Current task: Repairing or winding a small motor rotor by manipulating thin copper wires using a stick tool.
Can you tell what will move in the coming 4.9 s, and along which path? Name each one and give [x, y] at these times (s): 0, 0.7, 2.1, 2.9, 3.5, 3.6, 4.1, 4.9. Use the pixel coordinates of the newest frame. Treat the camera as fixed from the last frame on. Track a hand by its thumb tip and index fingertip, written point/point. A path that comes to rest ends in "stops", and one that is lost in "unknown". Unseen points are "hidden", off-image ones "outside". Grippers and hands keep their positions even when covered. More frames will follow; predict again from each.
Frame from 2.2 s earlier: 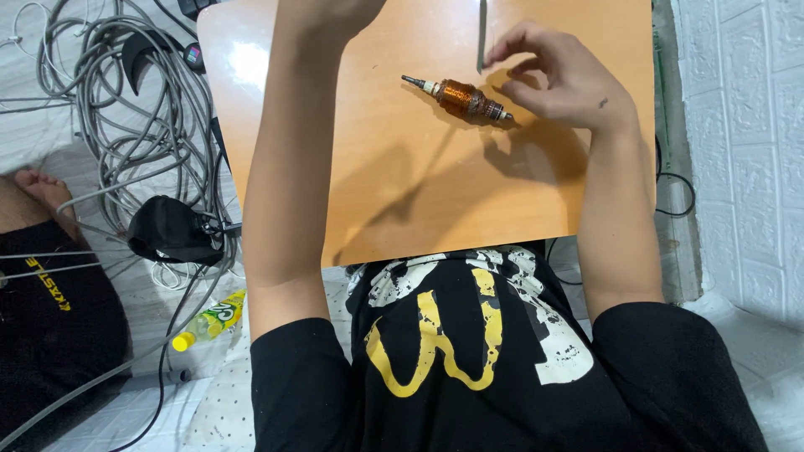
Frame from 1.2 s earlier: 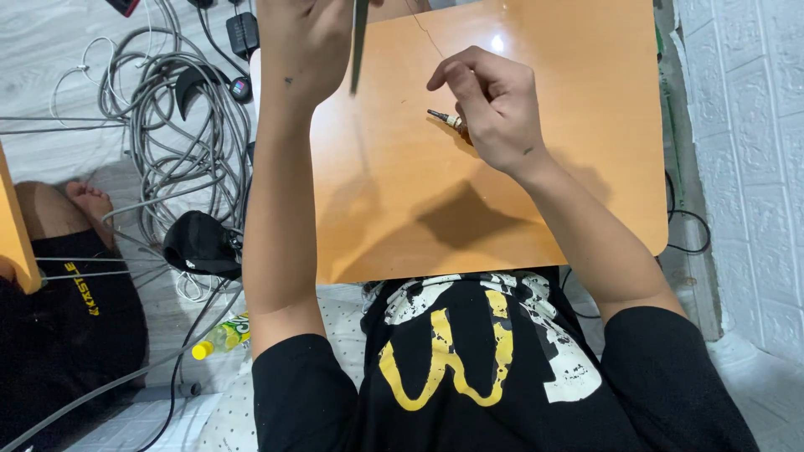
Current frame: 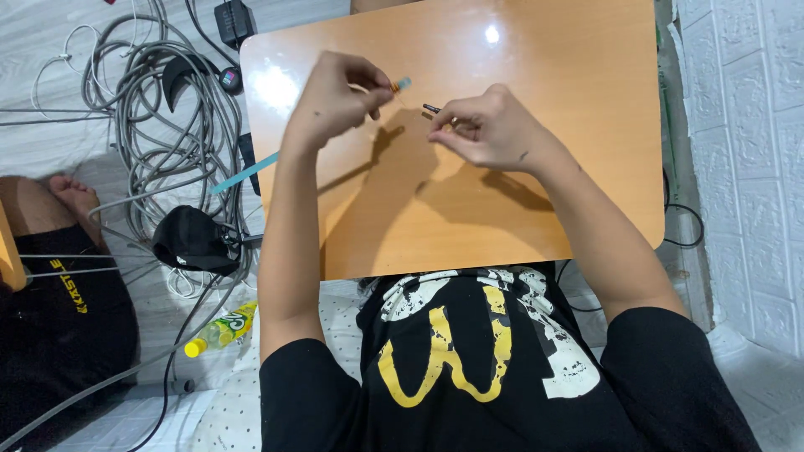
teal hacksaw blade wrapped with copper wire: [393, 88] [412, 84] [421, 164] [418, 141] [401, 103] [411, 126] [406, 115] [422, 138]
left hand: [394, 95]/[392, 99] [417, 91]/[402, 88] [403, 164]/[417, 171] [402, 144]/[405, 169] [385, 113]/[392, 135] [393, 133]/[398, 158] [392, 124]/[395, 146] [406, 144]/[411, 160]
right hand: [429, 139]/[432, 137] [418, 113]/[409, 124] [422, 130]/[411, 145] [431, 126]/[411, 133] [420, 148]/[423, 164] [419, 135]/[417, 153] [423, 161]/[417, 176] [423, 146]/[424, 164]

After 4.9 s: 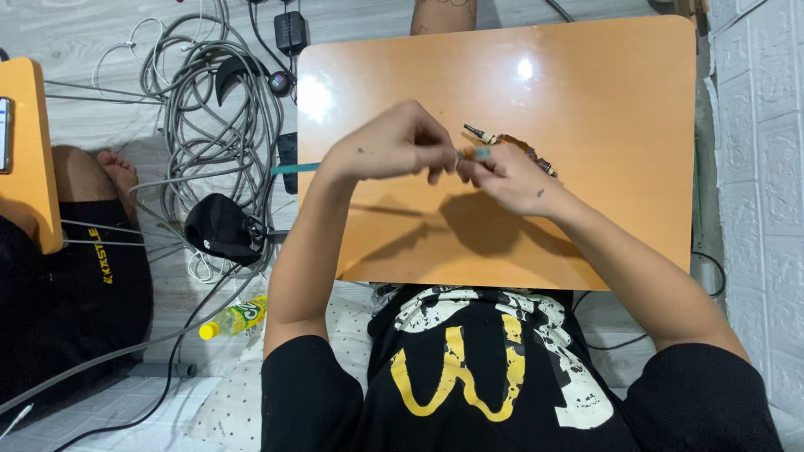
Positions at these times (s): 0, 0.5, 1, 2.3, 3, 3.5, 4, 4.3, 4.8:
teal hacksaw blade wrapped with copper wire: [466, 156] [460, 126] [467, 119] [482, 164] [480, 186] [473, 165] [473, 160] [341, 167] [336, 177]
left hand: [451, 159]/[453, 174] [447, 136]/[449, 154] [453, 128]/[453, 151] [469, 166]/[458, 194] [463, 187]/[460, 210] [454, 167]/[454, 191] [455, 162]/[460, 183] [456, 179]/[455, 196] [453, 180]/[451, 196]
right hand: [462, 163]/[460, 181] [469, 172]/[468, 192] [478, 160]/[489, 183] [470, 182]/[470, 205] [475, 172]/[468, 188] [472, 182]/[475, 201] [480, 178]/[484, 196] [484, 183]/[488, 201] [476, 180]/[483, 202]

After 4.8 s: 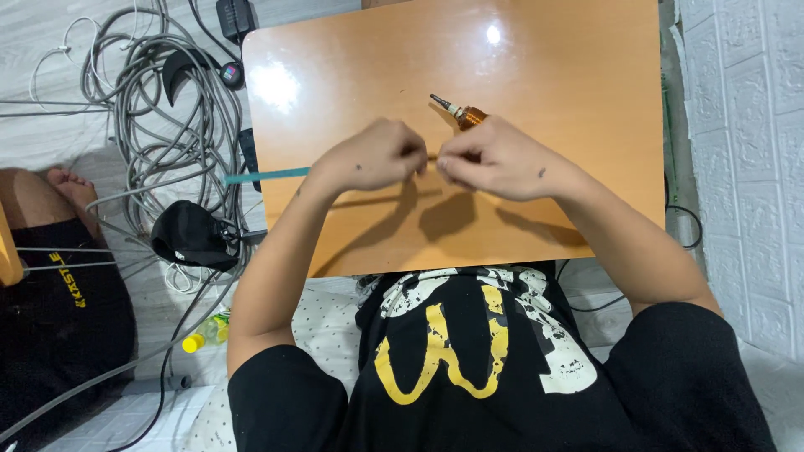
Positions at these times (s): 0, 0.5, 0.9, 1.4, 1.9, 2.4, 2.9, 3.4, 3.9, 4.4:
teal hacksaw blade wrapped with copper wire: [295, 172] [433, 174] [432, 135] [300, 175] [431, 71] [413, 128] [417, 133] [418, 132] [416, 135] [425, 140]
left hand: [420, 162]/[421, 179] [419, 170]/[415, 188] [412, 138]/[415, 160] [423, 125]/[421, 145] [434, 79]/[423, 102] [445, 81]/[437, 105] [450, 87]/[436, 109] [449, 86]/[439, 109] [450, 85]/[438, 111] [459, 94]/[446, 121]
right hand: [443, 161]/[453, 184] [440, 145]/[458, 164] [435, 145]/[446, 163] [438, 156]/[446, 159] [456, 108]/[465, 99] [479, 88]/[471, 104] [492, 97]/[482, 115] [471, 97]/[483, 97] [478, 84]/[486, 89] [490, 89]/[494, 105]

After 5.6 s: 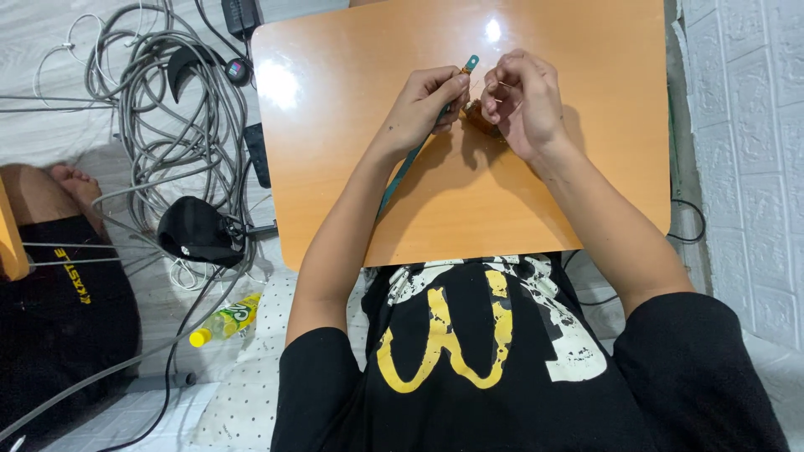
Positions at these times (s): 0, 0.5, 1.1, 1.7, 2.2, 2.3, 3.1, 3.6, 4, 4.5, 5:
teal hacksaw blade wrapped with copper wire: [427, 132] [422, 130] [355, 1] outside outside outside [112, 16] [117, 44] [70, 73] [318, 54] [369, 110]
motor rotor with copper windings: [481, 117] [481, 117] [481, 117] [481, 117] [481, 117] [481, 117] [481, 117] [494, 115] [505, 108] [504, 101] [504, 101]
thin copper wire strand: [492, 87] [463, 73] [420, 53] [339, 46] [344, 62] [340, 63] [341, 98] [431, 84] [440, 99] [413, 95] [384, 91]
left hand: [468, 77]/[453, 106] [460, 71]/[448, 98] [354, 12]/[354, 48] outside/[210, 37] outside/[176, 39] outside/[167, 39] [117, 28]/[136, 75] [119, 51]/[154, 88] [69, 80]/[121, 98] [314, 57]/[314, 76] [350, 115]/[363, 130]
right hand: [501, 65]/[505, 72] [514, 72]/[490, 63] [475, 89]/[468, 75] [458, 98]/[447, 105] [462, 110]/[452, 115] [461, 111]/[452, 120] [492, 90]/[453, 101] [511, 119]/[500, 95] [512, 130]/[512, 90] [341, 81]/[334, 66] [365, 80]/[372, 83]

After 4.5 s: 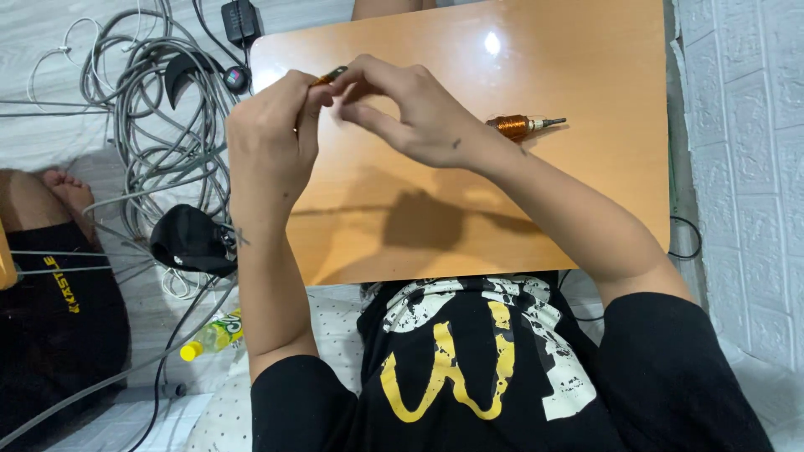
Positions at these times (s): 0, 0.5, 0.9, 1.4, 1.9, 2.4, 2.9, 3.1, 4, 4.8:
teal hacksaw blade wrapped with copper wire: [324, 80] [373, 134] [354, 85] [243, 173] [409, 178] [401, 153] [385, 107] [410, 173] [258, 172] [261, 167]
thin copper wire strand: [416, 118] [388, 114] [365, 111] [378, 130] [391, 148] [391, 144] [391, 139] hidden hidden hidden
left hand: [320, 84]/[319, 101] [353, 139]/[366, 152] [340, 98]/[350, 116] [364, 134]/[371, 147] [390, 176]/[389, 193] [382, 160]/[383, 177] [368, 123]/[374, 141] [395, 176]/[392, 190] [391, 153]/[402, 168] [403, 144]/[406, 159]
right hand: [346, 108]/[339, 93] [369, 103]/[376, 106] [382, 127]/[384, 127] [384, 136]/[383, 137] [397, 126]/[399, 129] [407, 136]/[401, 134] [408, 159]/[411, 157] [401, 119]/[398, 120] [409, 144]/[413, 141] [419, 132]/[422, 129]

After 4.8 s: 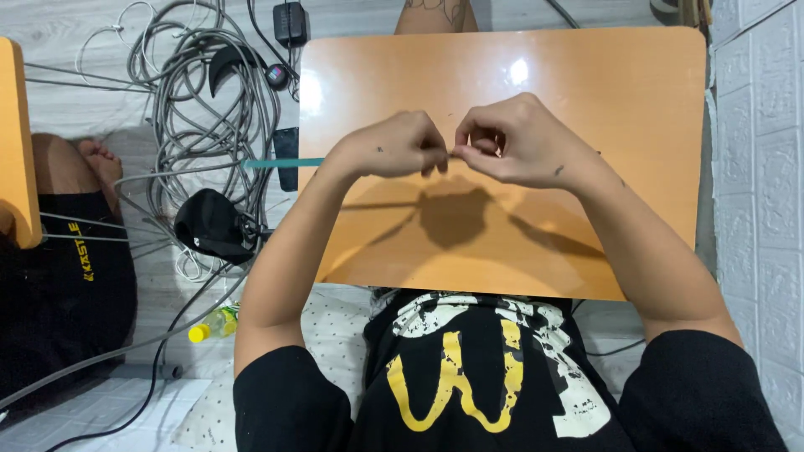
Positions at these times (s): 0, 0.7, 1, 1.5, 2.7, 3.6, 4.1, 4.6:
teal hacksaw blade wrapped with copper wire: [304, 162] [457, 152] [446, 102] [305, 164] [462, 156] [460, 82] [457, 154] [465, 160]
thin copper wire strand: hidden [452, 133] [443, 132] hidden hidden [472, 110] [501, 108] [513, 114]
left hand: [442, 156]/[442, 171] [437, 155]/[436, 175] [429, 117]/[428, 140] [433, 146]/[434, 165] [445, 158]/[439, 178] [456, 95]/[458, 115] [497, 93]/[502, 108] [504, 97]/[508, 111]
right hand: [461, 147]/[464, 144] [468, 115]/[471, 121] [454, 154]/[454, 159] [459, 148]/[463, 154] [455, 140]/[456, 145] [485, 120]/[481, 115] [502, 109]/[513, 110] [510, 112]/[526, 105]

